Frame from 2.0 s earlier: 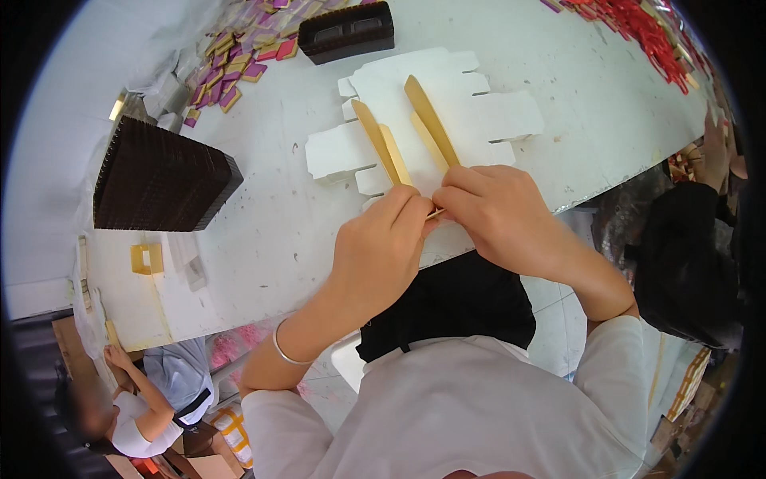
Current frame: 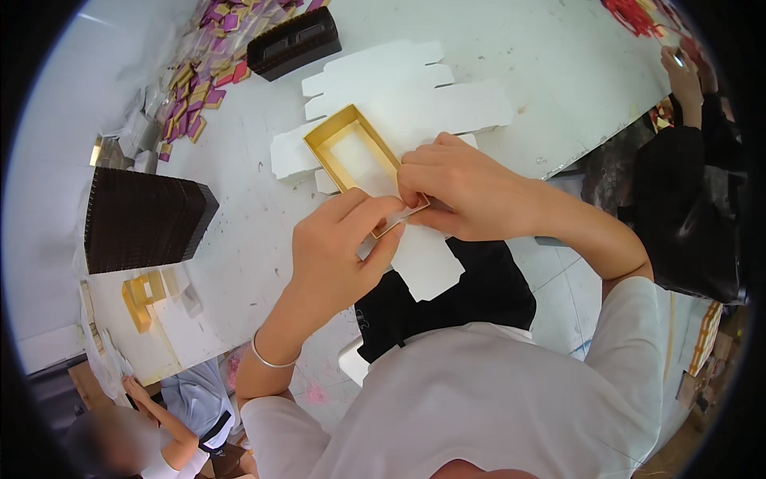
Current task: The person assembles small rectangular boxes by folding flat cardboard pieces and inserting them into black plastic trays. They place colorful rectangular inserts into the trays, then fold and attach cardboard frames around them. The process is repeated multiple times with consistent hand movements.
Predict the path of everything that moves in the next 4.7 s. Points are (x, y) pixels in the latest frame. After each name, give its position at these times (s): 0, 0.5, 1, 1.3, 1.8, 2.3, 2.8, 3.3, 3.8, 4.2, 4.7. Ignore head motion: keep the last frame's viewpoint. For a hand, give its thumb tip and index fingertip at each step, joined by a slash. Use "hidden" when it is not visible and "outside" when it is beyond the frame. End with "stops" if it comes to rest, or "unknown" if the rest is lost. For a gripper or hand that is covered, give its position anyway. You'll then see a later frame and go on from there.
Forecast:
gold cardboard box: (365, 170) (357, 169) (353, 167) (359, 165) (359, 165) outside outside stops
gold and white cardboard box blank: hidden hidden hidden hidden hidden (394, 127) (358, 174) (360, 213) (349, 192) (333, 191) (344, 198)
left hand: (395, 227)/(394, 211) (394, 227)/(392, 224) (390, 223)/(368, 197) (388, 221)/(376, 209) (391, 226)/(383, 222) (404, 229)/(390, 154) (360, 261)/(344, 198) (331, 252)/(323, 235) (351, 226)/(331, 194) (313, 231)/(309, 212) (330, 214)/(323, 197)
right hand: (416, 214)/(423, 204) (450, 224)/(407, 200) (416, 208)/(396, 188) (419, 219)/(398, 204) (413, 219)/(418, 211) (486, 20)/outside (424, 243)/(381, 178) (416, 202)/(402, 180) (423, 211)/(385, 176) (427, 168)/(409, 150) (399, 184)/(378, 171)

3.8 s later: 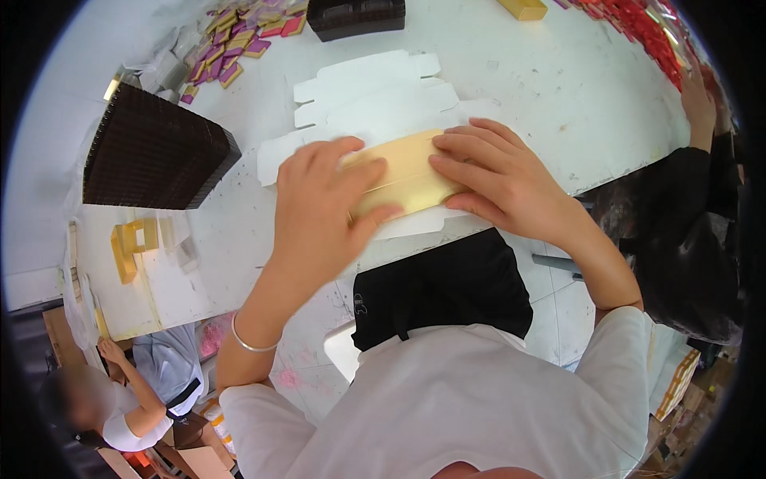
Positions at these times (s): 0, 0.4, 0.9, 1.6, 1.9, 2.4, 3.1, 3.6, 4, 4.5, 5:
gold and white cardboard box blank: (395, 168) (398, 158) (391, 172) (384, 161) (385, 208) (374, 199) (385, 190) (391, 191) (428, 186) (398, 170) (411, 145)
left hand: (386, 203)/(373, 166) (355, 198)/(359, 176) (367, 187)/(365, 167) (363, 142)/(350, 139) (364, 181)/(359, 175) (372, 150)/(383, 128) (378, 179)/(391, 157) (350, 227)/(376, 195) (409, 292)/(405, 258) (431, 230)/(417, 216) (443, 204)/(423, 195)
right hand: (458, 202)/(432, 160) (485, 159)/(476, 137) (443, 171)/(428, 153) (420, 137)/(409, 133) (427, 227)/(398, 198) (420, 207)/(412, 184) (414, 219)/(418, 207) (405, 279)/(410, 245) (440, 239)/(461, 228) (442, 230)/(435, 208) (169, 114)/(124, 94)

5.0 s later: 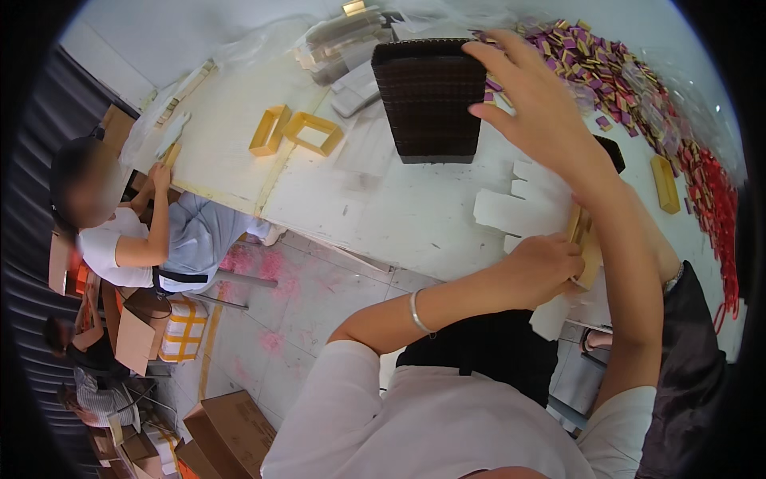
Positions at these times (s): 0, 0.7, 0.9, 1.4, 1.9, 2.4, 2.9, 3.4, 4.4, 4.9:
gold and white cardboard box blank: (579, 245) (578, 252) (576, 260) (612, 214) (612, 214) hidden hidden hidden hidden hidden
stack of black plastic trays: (429, 74) (544, 32) (518, 20) (501, 57) (508, 54) stops
stack of clear plastic sheets: (356, 90) (356, 90) (356, 90) (356, 90) (380, 86) (365, 93) (325, 58) (690, 289) hidden hidden
left hand: (570, 293)/(565, 279) (570, 299)/(569, 286) (567, 301)/(566, 289) (559, 292)/(563, 236) (373, 80)/(351, 100) (362, 77)/(350, 91) (310, 115)/(257, 99) (486, 168)/(486, 157) (322, 64)/(316, 78) (320, 62)/(318, 65)
right hand: (484, 100)/(479, 55) (579, 43)/(589, 25) (547, 37)/(553, 12) (535, 76)/(533, 52) (390, 85)/(400, 109) (371, 63)/(370, 86) (336, 91)/(343, 64) (707, 279)/(699, 271) (708, 218)/(710, 213) (688, 197)/(688, 188)

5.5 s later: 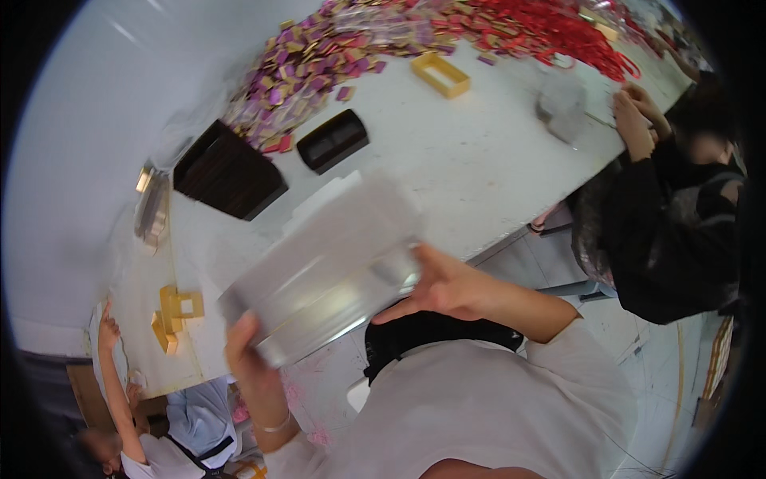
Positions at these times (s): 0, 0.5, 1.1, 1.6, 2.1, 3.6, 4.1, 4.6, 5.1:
long stack of clear plastic sleeves: (321, 269) (536, 59) (522, 63) (495, 54) stops
stack of white cardboard blanks: (346, 249) (346, 249) (346, 249) (346, 249) (346, 249) (406, 186) (467, 110) (462, 103) (462, 103)
left hand: (246, 321)/(238, 287) (214, 195)/(234, 173) (140, 244)/(153, 245) (147, 264)/(155, 262) (141, 270)/(153, 264) (297, 190)/(311, 173) (376, 172)/(384, 157) (349, 320)/(330, 288) (336, 304)/(331, 295)
right hand: (425, 279)/(377, 235) (583, 70)/(577, 68) (605, 67)/(599, 63) (574, 79)/(565, 75) (570, 90)/(556, 83) (499, 277)/(467, 218) (505, 123)/(495, 124) (408, 282)/(392, 257) (387, 273)/(384, 264)

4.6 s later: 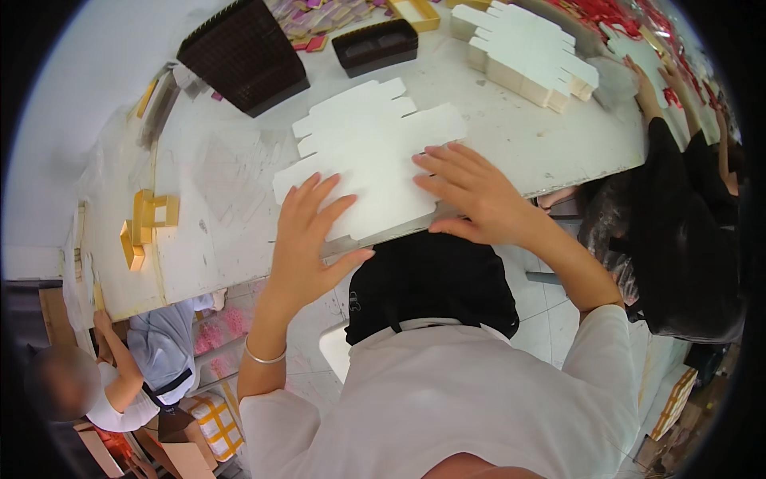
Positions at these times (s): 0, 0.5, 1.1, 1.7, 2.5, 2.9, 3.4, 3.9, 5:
gold cardboard box: (371, 162) (378, 160) (381, 176) (377, 189) (378, 189) (382, 188) (392, 191) (343, 149) (346, 186)
left hand: (360, 244)/(348, 198) (349, 220)/(345, 208) (357, 195)/(356, 185) (361, 182)/(351, 181) (372, 157)/(392, 127) (381, 165)/(400, 143) (379, 177)/(406, 153) (331, 155)/(328, 108) (355, 228)/(349, 215)
right hand: (440, 212)/(432, 177) (420, 195)/(420, 182) (421, 187)/(410, 172) (405, 175)/(408, 171) (449, 235)/(436, 214) (418, 227)/(402, 203) (403, 218)/(392, 211) (357, 216)/(352, 205) (360, 220)/(361, 210)

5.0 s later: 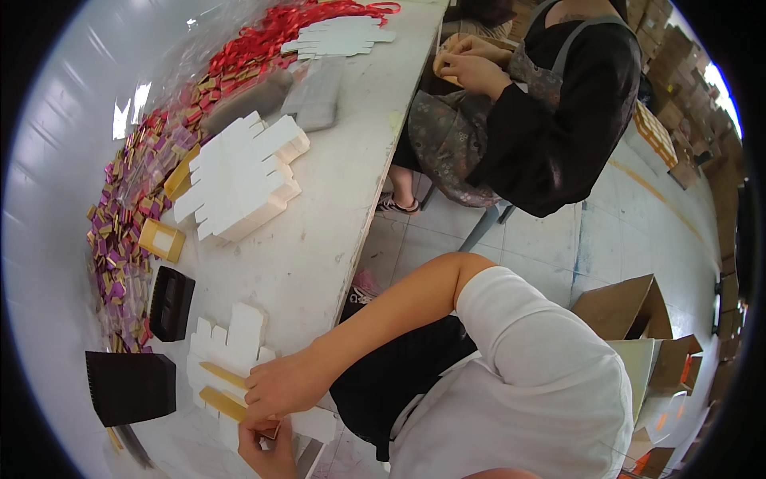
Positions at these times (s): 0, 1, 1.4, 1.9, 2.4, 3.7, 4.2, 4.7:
gold cardboard box: (254, 401) (238, 390) (236, 388) (240, 381) (245, 379) (246, 381) (242, 382) (242, 386)
left hand: (286, 419)/(273, 417) (277, 412)/(250, 390) (277, 408)/(249, 395) (286, 403)/(273, 401) (286, 417)/(275, 415) (293, 423)/(264, 399) (286, 395)/(276, 396) (282, 402)/(278, 405)
right hand: (281, 414)/(274, 410) (274, 395)/(252, 382) (280, 399)/(254, 392) (291, 386)/(282, 387) (289, 380)/(272, 382) (294, 384)/(283, 376) (287, 386)/(266, 384) (311, 396)/(292, 402)

